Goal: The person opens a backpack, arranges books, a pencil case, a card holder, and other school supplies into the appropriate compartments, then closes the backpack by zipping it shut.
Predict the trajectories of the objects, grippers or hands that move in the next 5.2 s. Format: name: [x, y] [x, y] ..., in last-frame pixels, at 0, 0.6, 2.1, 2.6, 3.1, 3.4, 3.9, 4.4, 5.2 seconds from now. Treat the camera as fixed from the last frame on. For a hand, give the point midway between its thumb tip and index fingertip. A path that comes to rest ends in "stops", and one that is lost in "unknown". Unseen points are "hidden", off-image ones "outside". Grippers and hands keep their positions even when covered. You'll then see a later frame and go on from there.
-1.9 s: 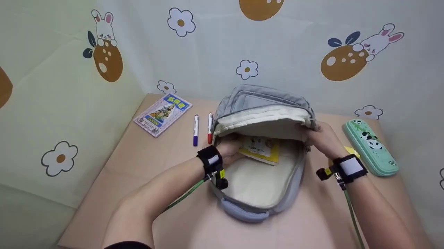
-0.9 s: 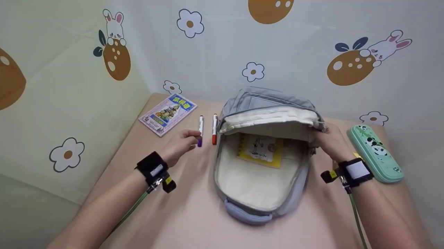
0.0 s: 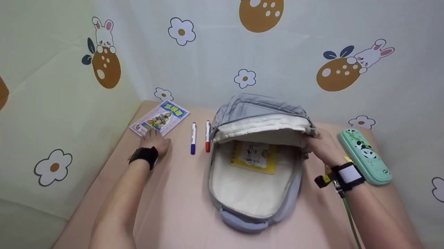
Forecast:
pink illustrated book: [160, 120] [159, 134] [161, 138] [161, 126] [192, 136] [231, 175] [252, 195] [252, 179] [255, 162]
left hand: [158, 135] [165, 157] [143, 154] [141, 136] [167, 144] [202, 170] [227, 188] [229, 179] [236, 166]

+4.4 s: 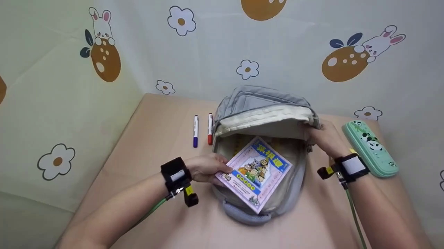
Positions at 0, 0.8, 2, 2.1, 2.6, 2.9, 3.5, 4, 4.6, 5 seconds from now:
pink illustrated book: [255, 173] [257, 155] [260, 145] [260, 145] [262, 149] [262, 149] [262, 149] [262, 149] hidden hidden
left hand: [232, 172] [238, 159] [244, 156] [244, 156] [228, 153] [208, 141] [220, 133] [220, 130] [218, 146] [221, 156]
right hand: [298, 126] [304, 133] [302, 131] [302, 131] [302, 132] [303, 132] [302, 135] [304, 138] [296, 159] [296, 161]

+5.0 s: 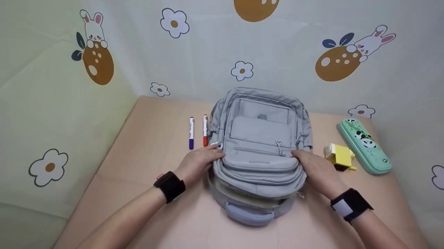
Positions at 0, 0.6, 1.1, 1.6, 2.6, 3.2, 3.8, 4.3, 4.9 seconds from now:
left hand: [217, 158] [214, 163] [214, 164] [212, 156] [206, 142] [208, 140] [206, 142] [203, 150] [205, 152]
right hand: [292, 161] [290, 172] [289, 176] [283, 179] [226, 146] [214, 143] [213, 145] stops

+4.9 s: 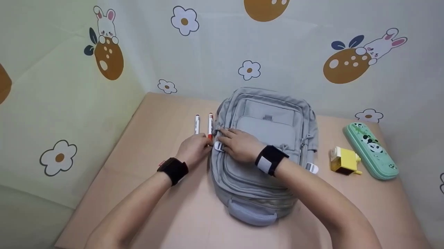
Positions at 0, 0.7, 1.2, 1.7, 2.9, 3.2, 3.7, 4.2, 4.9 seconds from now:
left hand: [209, 149] [208, 149] [205, 158] [205, 163] [203, 166] [203, 172] [209, 185] [208, 186] [208, 189]
right hand: [218, 144] [226, 159] [226, 160] unknown

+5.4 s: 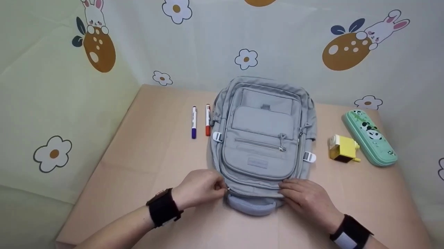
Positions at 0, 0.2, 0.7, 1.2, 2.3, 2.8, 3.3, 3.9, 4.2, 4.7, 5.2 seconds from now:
left hand: [221, 193] [228, 198] [230, 197] [230, 198] [267, 206] [252, 197] [232, 189] [232, 190] [231, 190] [231, 191] [244, 193]
right hand: [278, 197] [278, 197] [286, 193] [295, 186] [293, 184] [292, 185] [295, 187] [274, 207] [278, 206] [300, 199] [296, 200]

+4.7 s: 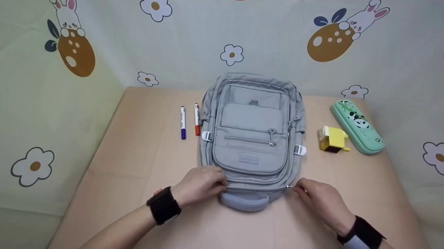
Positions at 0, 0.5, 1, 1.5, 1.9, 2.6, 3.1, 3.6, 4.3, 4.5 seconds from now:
left hand: [223, 190] [237, 191] [268, 194] [264, 192] [263, 193] [287, 180] [283, 169] [281, 169] [281, 173] [281, 174]
right hand: [292, 193] [288, 194] [290, 195] [291, 187] [300, 174] [301, 169] [299, 164] [301, 157] [303, 140] [301, 138]

